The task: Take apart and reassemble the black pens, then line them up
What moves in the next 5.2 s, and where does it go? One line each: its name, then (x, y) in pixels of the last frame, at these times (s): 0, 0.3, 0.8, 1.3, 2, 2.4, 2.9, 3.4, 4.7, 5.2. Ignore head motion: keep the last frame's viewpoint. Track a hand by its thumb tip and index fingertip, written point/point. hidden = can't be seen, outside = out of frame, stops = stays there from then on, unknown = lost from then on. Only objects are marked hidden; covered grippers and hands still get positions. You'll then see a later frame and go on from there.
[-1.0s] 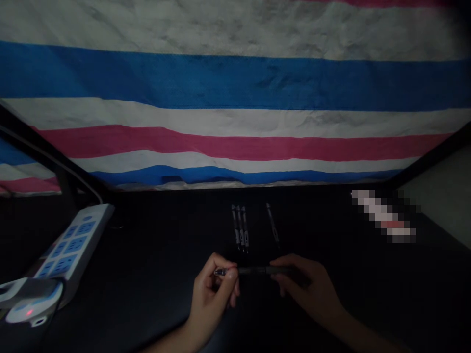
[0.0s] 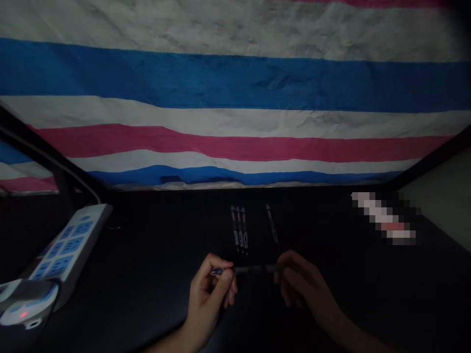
black pen: (247, 270) (247, 268) (245, 266) (245, 269) (246, 271) (246, 273) (246, 269) (239, 261) (232, 259) (229, 230)
left hand: (230, 270)/(229, 271) (227, 267)/(228, 270) (225, 264)/(226, 267) (226, 265)/(226, 268) (227, 268)/(228, 270) (228, 265)/(229, 268) (228, 262)/(230, 263) (234, 251)/(229, 228) (229, 241)/(219, 226) (231, 212)/(226, 199)
right hand: (279, 266)/(277, 272) (285, 266)/(291, 269) (304, 266)/(311, 267) (280, 268)/(282, 268) (275, 271)/(277, 280) (275, 270)/(271, 283) (271, 278)/(267, 283) (265, 277)/(256, 272) (265, 275)/(257, 277) (271, 268)/(263, 269)

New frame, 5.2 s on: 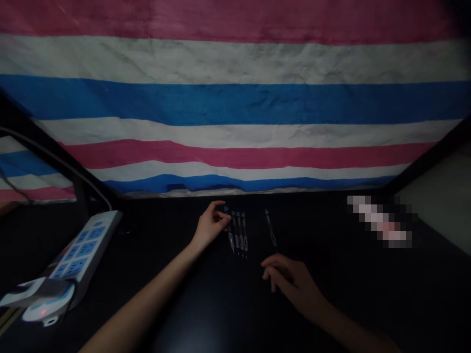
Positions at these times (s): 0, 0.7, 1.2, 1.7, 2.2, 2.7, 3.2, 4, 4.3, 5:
black pen: (271, 229) (271, 229) (275, 254) (246, 267) (246, 270) (245, 266) (245, 266) (244, 265) (242, 262) (243, 265)
left hand: (232, 216)/(227, 205) (248, 265)/(249, 257) (232, 263)/(232, 250) (230, 265)/(231, 266) (231, 264)/(230, 272) (228, 260)/(227, 267) (228, 261)/(228, 267) (227, 260)/(227, 267) (223, 257)/(223, 267) (228, 260)/(227, 268)
right hand: (269, 268)/(261, 269) (281, 260)/(265, 257) (299, 245)/(304, 250) (271, 259)/(267, 276) (271, 266)/(264, 273) (273, 262)/(273, 274) (275, 260)/(282, 284) (278, 263)/(279, 266) (296, 261)/(299, 262) (273, 266)/(271, 269)

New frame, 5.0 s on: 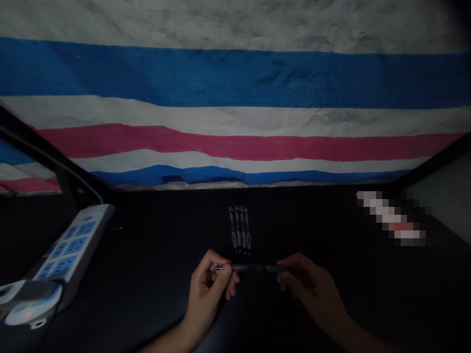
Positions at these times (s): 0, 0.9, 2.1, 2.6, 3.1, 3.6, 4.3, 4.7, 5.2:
black pen: (233, 228) (233, 228) (233, 228) (233, 228) (233, 228) (233, 228) (233, 228) (233, 228) (243, 233)
black pen: (247, 268) (246, 271) (234, 260) (233, 259) (232, 261) (231, 257) (228, 233) (229, 238) (238, 236)
black pen: (238, 228) (238, 228) (238, 228) (238, 228) (238, 228) (238, 228) (238, 228) (238, 228) (248, 232)
black pen: (243, 228) (243, 228) (243, 228) (243, 228) (243, 228) (243, 228) (243, 228) (243, 228) (252, 232)
left hand: (230, 264)/(229, 271) (227, 266)/(226, 274) (229, 248)/(216, 225) (229, 245)/(220, 228) (230, 245)/(220, 229) (226, 241)/(218, 226) (228, 218)/(225, 204) (234, 270)/(241, 224) (245, 265)/(251, 230)
right hand: (280, 270)/(278, 272) (280, 269)/(274, 273) (271, 277)/(261, 281) (269, 277)/(262, 284) (269, 274)/(262, 282) (270, 263)/(264, 271) (271, 247)/(264, 253) (268, 247)/(259, 235) (273, 256)/(261, 233)

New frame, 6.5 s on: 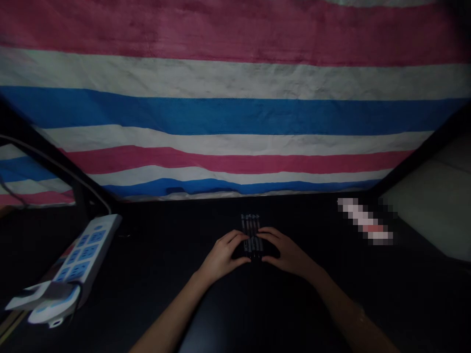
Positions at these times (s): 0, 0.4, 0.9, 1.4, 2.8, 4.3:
left hand: (252, 260)/(252, 240) (247, 252)/(249, 238) (236, 240)/(242, 236) (235, 240)/(242, 237) (228, 246)/(243, 243) (244, 254)/(255, 250)
right hand: (264, 258)/(256, 236) (266, 255)/(258, 234) (270, 243)/(261, 234) (270, 244)/(259, 236) (274, 238)/(260, 232) (255, 250)/(248, 261)

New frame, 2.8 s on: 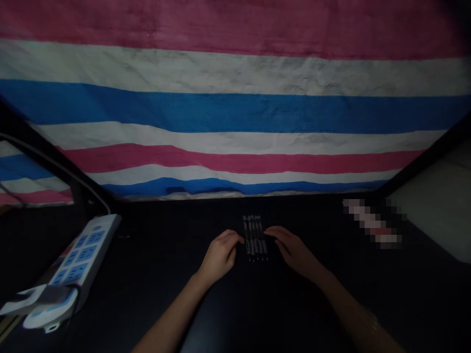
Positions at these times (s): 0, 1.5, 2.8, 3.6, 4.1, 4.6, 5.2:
black pen: (247, 238) (247, 243) (249, 254) (246, 257) (247, 257) (242, 254) (239, 251)
left hand: (230, 248)/(246, 245) (247, 257)/(259, 253) (247, 243)/(245, 242) (245, 241)/(245, 238) (245, 240)/(244, 237) (238, 235)/(236, 232) (233, 230)/(231, 228)
right hand: (278, 241)/(263, 234) (259, 253)/(251, 264) (250, 284)/(253, 295) (252, 280)/(249, 287) (252, 279)/(249, 286) (252, 301)/(255, 293) (254, 306)/(256, 294)

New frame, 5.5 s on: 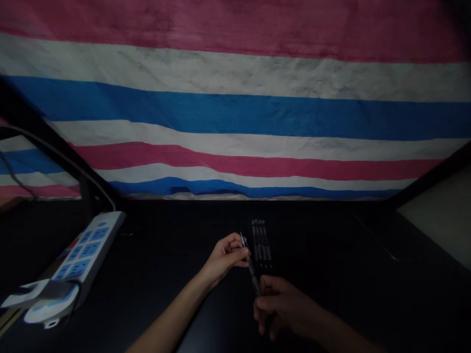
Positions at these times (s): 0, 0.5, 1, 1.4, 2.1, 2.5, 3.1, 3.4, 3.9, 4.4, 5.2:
black pen: (251, 265) (249, 265) (249, 263) (250, 264) (244, 261) (244, 259) (242, 256) (241, 251) (250, 241) (247, 243) (247, 243)
left hand: (251, 250)/(245, 249) (247, 248)/(241, 247) (249, 248)/(241, 247) (249, 250)/(242, 249) (245, 242)/(240, 228) (245, 240)/(239, 228) (242, 235)/(237, 224) (241, 232)/(236, 221) (241, 245)/(254, 238) (241, 250)/(254, 250) (240, 234)/(245, 237)
right hand: (256, 304)/(262, 297) (254, 295)/(256, 295) (256, 286)/(255, 297) (256, 286)/(257, 300) (260, 283)/(254, 287) (262, 285)/(255, 290) (264, 291)/(256, 295) (265, 293)/(256, 297) (269, 277)/(253, 271) (260, 268)/(255, 272) (277, 272)/(276, 274)

